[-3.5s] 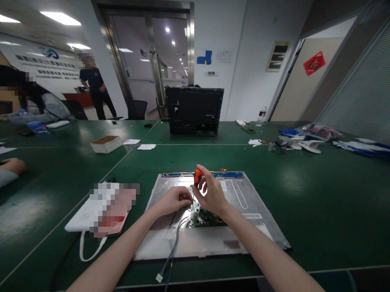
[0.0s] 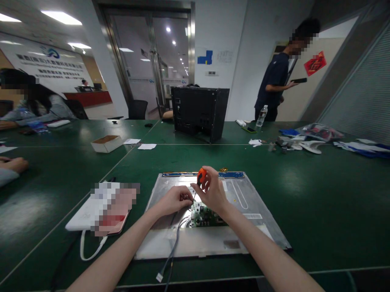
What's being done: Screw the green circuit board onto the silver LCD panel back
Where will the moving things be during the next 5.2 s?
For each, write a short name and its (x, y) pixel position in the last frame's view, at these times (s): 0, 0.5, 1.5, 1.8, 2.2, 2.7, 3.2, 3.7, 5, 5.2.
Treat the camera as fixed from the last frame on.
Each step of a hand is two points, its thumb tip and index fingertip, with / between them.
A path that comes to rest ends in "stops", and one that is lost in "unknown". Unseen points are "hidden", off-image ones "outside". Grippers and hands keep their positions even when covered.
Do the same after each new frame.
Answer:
right hand: (194, 186)/(203, 169) (197, 184)/(196, 168) (193, 182)/(196, 175) (195, 180)/(195, 175) (196, 181)/(193, 176) (196, 181)/(195, 178) stops

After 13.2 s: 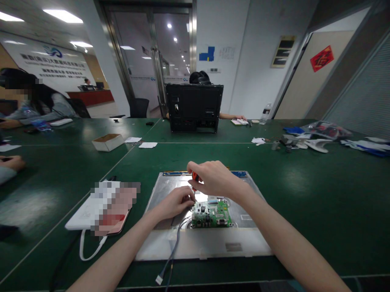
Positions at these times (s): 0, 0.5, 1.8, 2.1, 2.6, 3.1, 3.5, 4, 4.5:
orange-handled screwdriver: (195, 178) (197, 175) (205, 170) (203, 170) (205, 170) (207, 170) (205, 172) (205, 174) (200, 190)
left hand: (193, 203)/(194, 203) (192, 203)/(194, 203) (189, 193)/(197, 188) (185, 192)/(188, 195) (188, 193)/(188, 195) (193, 220)/(193, 217) (196, 231)/(195, 228) (197, 231)/(195, 228) (192, 228)/(195, 228)
right hand: (193, 180)/(191, 174) (194, 177)/(194, 173) (201, 170)/(201, 165) (199, 172)/(202, 167) (201, 172)/(203, 166) (201, 172)/(203, 167) (200, 173)/(202, 167) (199, 178)/(201, 171) (195, 196)/(192, 187)

